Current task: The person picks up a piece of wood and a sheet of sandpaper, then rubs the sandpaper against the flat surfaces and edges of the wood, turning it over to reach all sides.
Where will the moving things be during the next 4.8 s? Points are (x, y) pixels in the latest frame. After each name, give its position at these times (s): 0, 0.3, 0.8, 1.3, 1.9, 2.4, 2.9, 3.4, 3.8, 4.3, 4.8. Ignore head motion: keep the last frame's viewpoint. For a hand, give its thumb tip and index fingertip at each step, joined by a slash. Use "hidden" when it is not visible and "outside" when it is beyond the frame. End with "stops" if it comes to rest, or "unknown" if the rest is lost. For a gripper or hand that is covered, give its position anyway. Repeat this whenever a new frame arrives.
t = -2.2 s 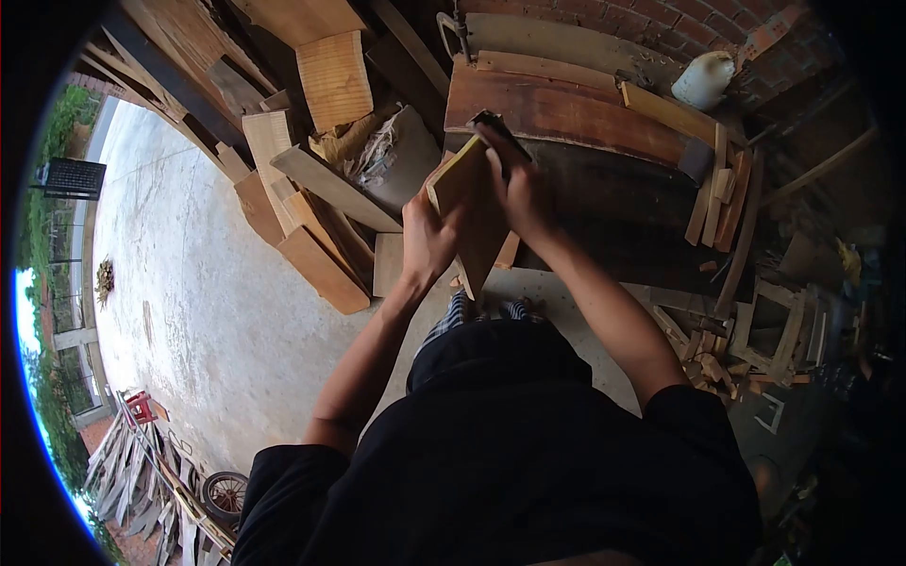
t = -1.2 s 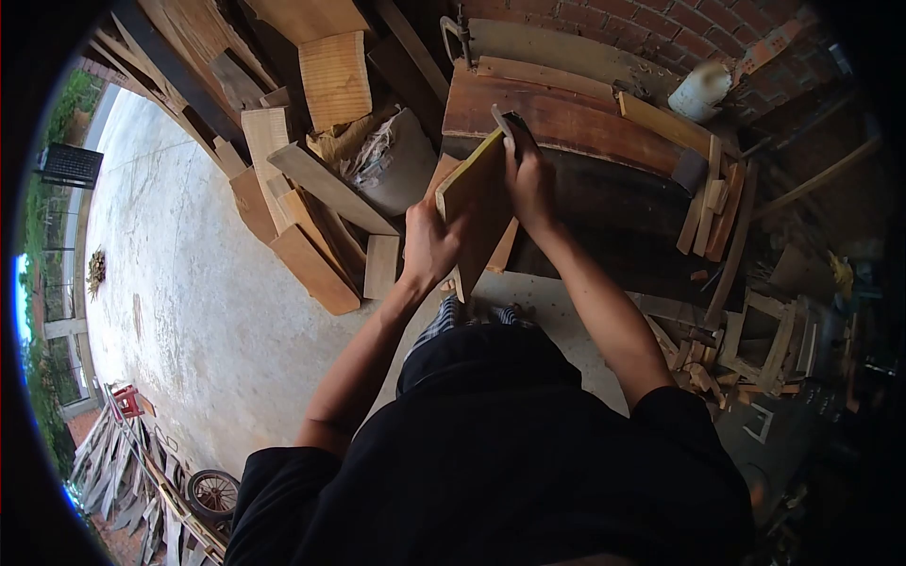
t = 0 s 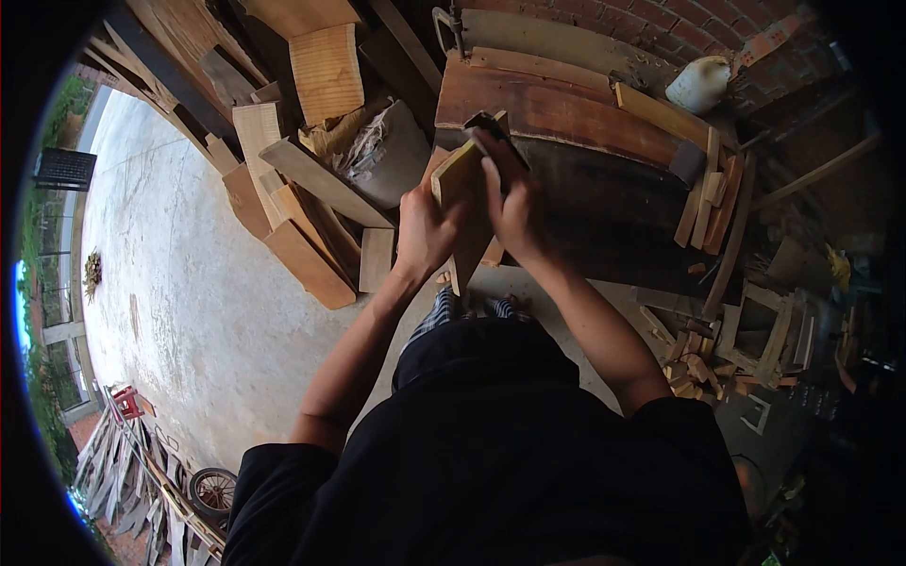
dark folded sandpaper: (491, 139) (482, 140) (470, 145) (492, 129) (501, 117) (487, 119) (509, 112) (521, 122) (500, 138) (491, 140) (498, 132)
right hand: (479, 180)/(477, 140) (475, 180)/(474, 142) (473, 173)/(466, 140) (477, 162)/(470, 129) (491, 154)/(488, 117) (484, 140)/(482, 125) (508, 116)/(519, 96) (528, 123)/(528, 110) (497, 155)/(502, 122) (483, 168)/(517, 127) (499, 155)/(523, 119)

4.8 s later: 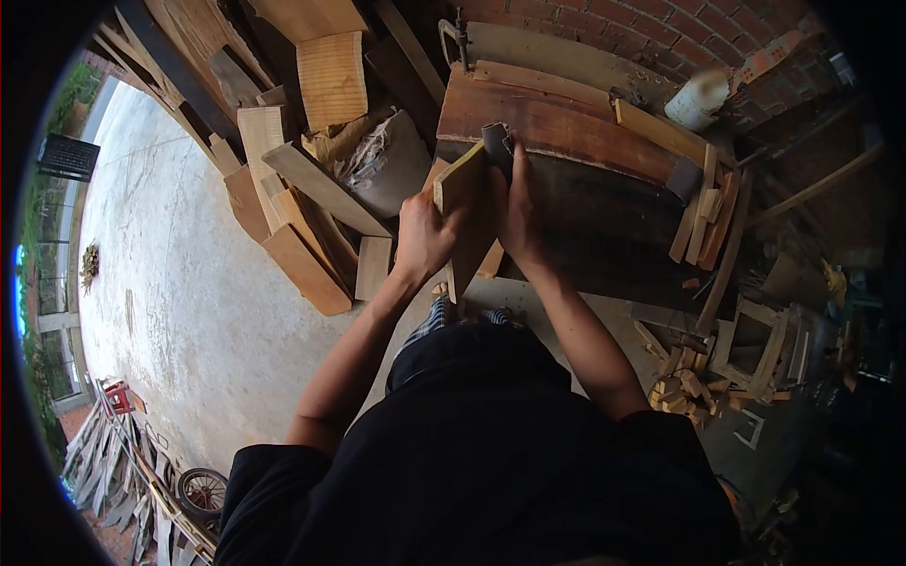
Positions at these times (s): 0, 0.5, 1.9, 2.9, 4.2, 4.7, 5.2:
dark folded sandpaper: (498, 146) (519, 132) (510, 124) (474, 129) (496, 132) (479, 136) (445, 155)
left hand: (463, 206)/(460, 190) (457, 210)/(455, 195) (474, 192)/(470, 175) (463, 179)/(461, 165) (469, 183)/(465, 173) (461, 189)/(457, 181) (451, 192)/(448, 182)
right hand: (498, 168)/(523, 134) (533, 141)/(538, 116) (521, 157)/(512, 118) (502, 157)/(496, 116) (505, 174)/(500, 127) (501, 179)/(490, 132) (478, 184)/(465, 135)

